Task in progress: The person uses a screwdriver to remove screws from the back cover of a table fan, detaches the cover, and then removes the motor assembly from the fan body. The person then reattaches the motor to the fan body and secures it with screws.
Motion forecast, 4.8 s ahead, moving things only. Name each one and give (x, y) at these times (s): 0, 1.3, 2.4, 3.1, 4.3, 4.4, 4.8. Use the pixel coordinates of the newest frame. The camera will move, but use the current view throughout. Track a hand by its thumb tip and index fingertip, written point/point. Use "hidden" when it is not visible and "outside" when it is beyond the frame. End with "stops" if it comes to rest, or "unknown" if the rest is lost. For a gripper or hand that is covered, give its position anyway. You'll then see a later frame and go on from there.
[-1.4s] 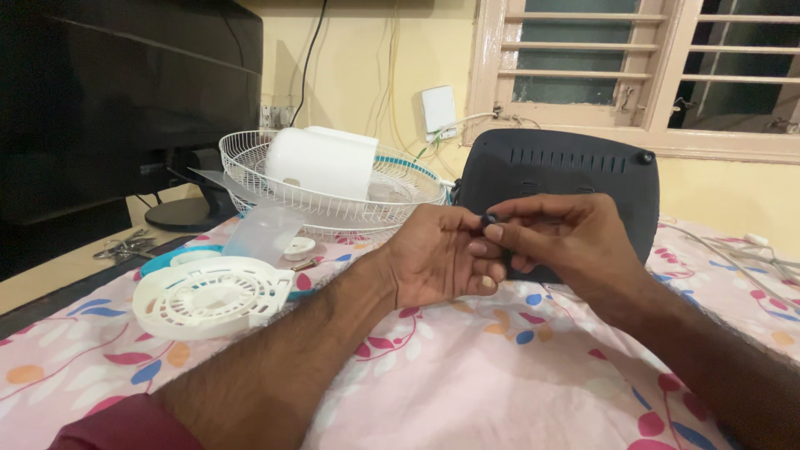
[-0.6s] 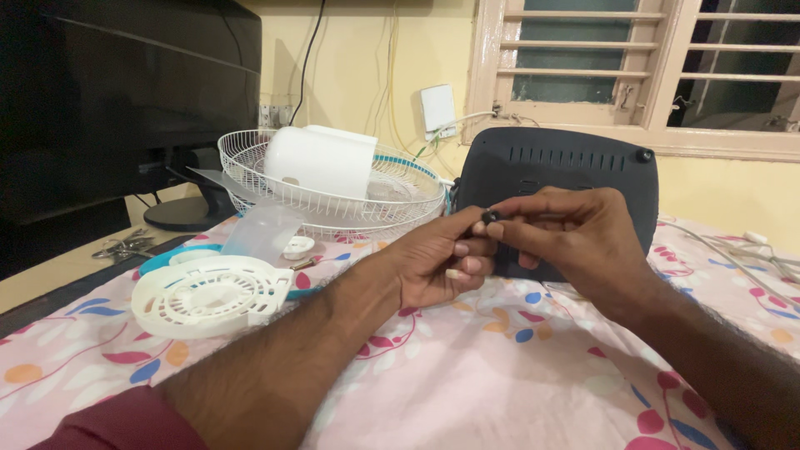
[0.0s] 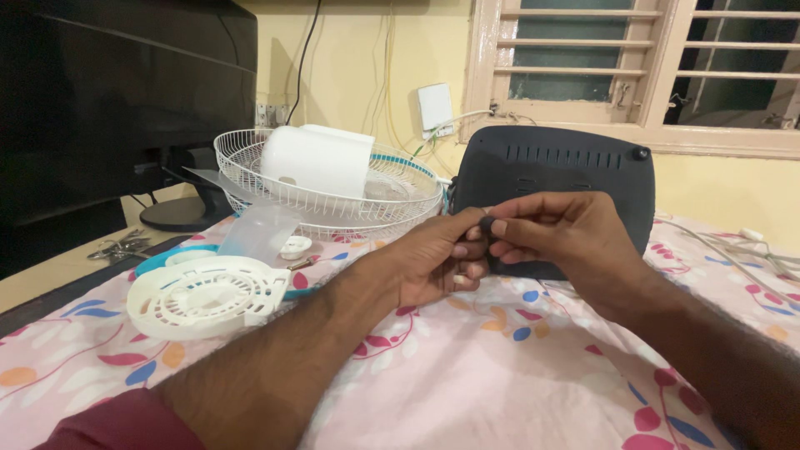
table fan body with black base: (554, 191) (554, 191) (564, 212) stops
small black rubber foot with screw: (488, 226) (502, 233) hidden hidden (485, 147) stops
left hand: (488, 211)/(462, 238) (454, 188)/(455, 219) (508, 167)/(488, 136) (503, 183)/(489, 143) (480, 154)/(488, 142) stops
right hand: (506, 222)/(496, 217) (514, 226)/(508, 224) (508, 149)/(514, 133) (498, 157)/(521, 116) (500, 145)/(499, 140) stops

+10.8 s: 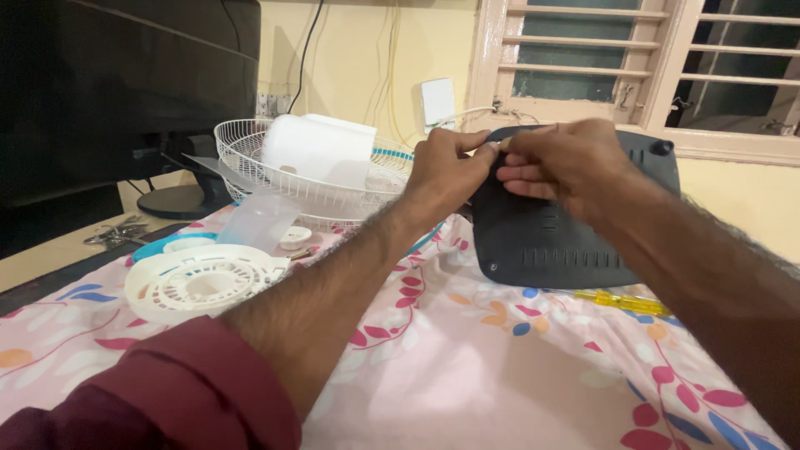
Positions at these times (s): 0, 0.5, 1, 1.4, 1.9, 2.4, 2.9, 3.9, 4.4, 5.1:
yellow screwdriver: (621, 301) (621, 301) (602, 212) (565, 154) (559, 153) (531, 138) (529, 157) (543, 146) (543, 138) (532, 134)
left hand: (495, 142)/(490, 129) (501, 139)/(496, 147) (498, 139)/(494, 132) (501, 142)/(490, 131) (499, 143)/(490, 133) (497, 154)/(490, 129) (497, 154)/(485, 127) (489, 159)/(473, 138) (512, 174)/(495, 185) (510, 172)/(489, 183)
right hand: (510, 143)/(517, 151) (570, 189)/(584, 200) (627, 238)/(626, 235) (582, 155)/(571, 159) (579, 156)/(571, 157) (535, 124)/(542, 133) (530, 140)/(551, 190) (524, 158)/(572, 146) (536, 145)/(558, 139) (537, 138)/(567, 131)

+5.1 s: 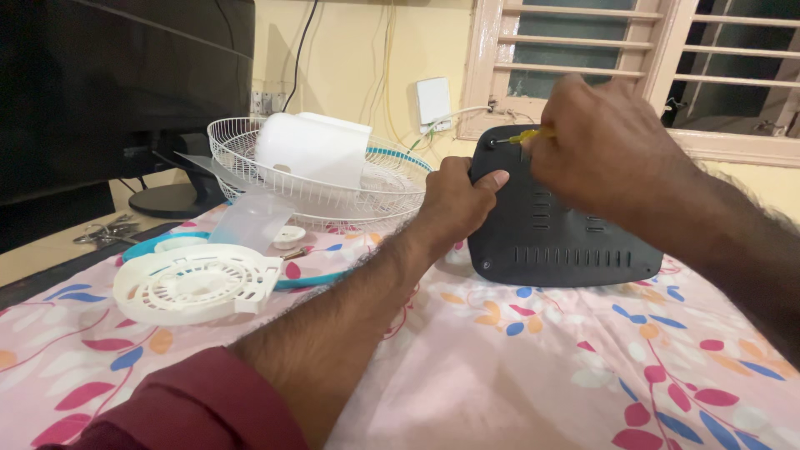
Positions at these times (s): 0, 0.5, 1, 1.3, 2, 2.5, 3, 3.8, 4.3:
yellow screwdriver: (529, 136) (521, 135) (514, 133) (513, 134) (510, 137) (528, 131) (518, 136) (539, 150) (571, 175)
right hand: (533, 140)/(562, 133) (499, 139)/(554, 142) (518, 119)/(560, 141) (501, 153)/(557, 151) (504, 125)/(562, 150) (533, 126)/(564, 135) (507, 119)/(563, 141) (552, 146)/(575, 165) (585, 179)/(590, 186)

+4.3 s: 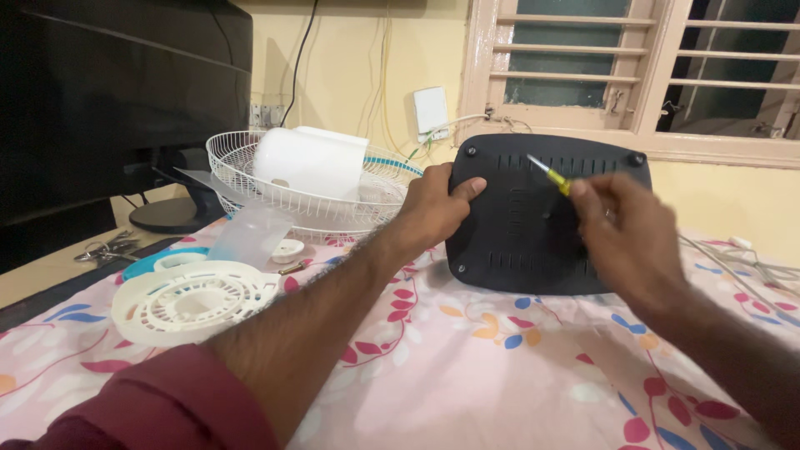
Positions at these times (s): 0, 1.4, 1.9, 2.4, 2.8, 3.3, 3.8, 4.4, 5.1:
yellow screwdriver: (561, 184) (513, 156) (512, 149) (508, 153) (509, 151) (511, 148) (499, 139) (480, 142) (507, 145)
left hand: (482, 181)/(468, 184) (482, 200)/(458, 178) stops
right hand: (574, 188)/(581, 194) (506, 153)/(510, 146) (501, 144)/(507, 140) (498, 152)/(503, 144) (500, 152)/(505, 143) (494, 146)/(503, 140) (488, 143)/(495, 130) (482, 117)/(521, 117) (479, 157)/(512, 139)

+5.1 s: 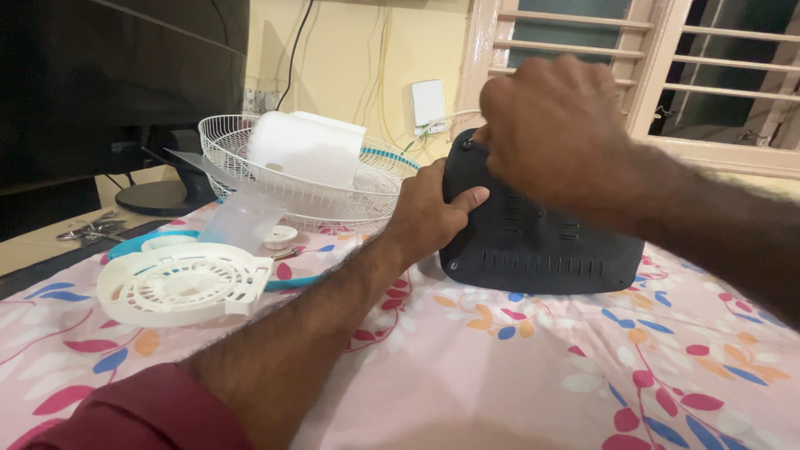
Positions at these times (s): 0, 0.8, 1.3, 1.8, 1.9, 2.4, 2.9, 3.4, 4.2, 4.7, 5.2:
table fan body with black base: (542, 212) (570, 214) (569, 216) (565, 213) (566, 215) (567, 214) (564, 213) (560, 215) (548, 214) (547, 216) (567, 212)
yellow screwdriver: (512, 135) (548, 140) (534, 147) (508, 145) (507, 148) (524, 135) (502, 143) (579, 199) (679, 309) (430, 297) hidden
left hand: (485, 192)/(464, 177) (511, 200)/(472, 186) (511, 190)/(487, 154) (506, 194)/(480, 155) (506, 193)/(480, 152) (507, 193)/(475, 153) (501, 192)/(474, 153) (494, 181)/(459, 151) (496, 220)/(469, 183) (443, 139)/(465, 186) (512, 232)/(489, 196)
right hand: (483, 146)/(517, 129) (528, 148)/(553, 158) (519, 154)/(540, 143) (518, 134)/(539, 161) (518, 140)/(538, 169) (508, 145)/(536, 133) (508, 122)/(533, 147) (595, 196)/(605, 230) (684, 315)/(698, 320) (435, 253)/(441, 271) (566, 226)/(594, 241)

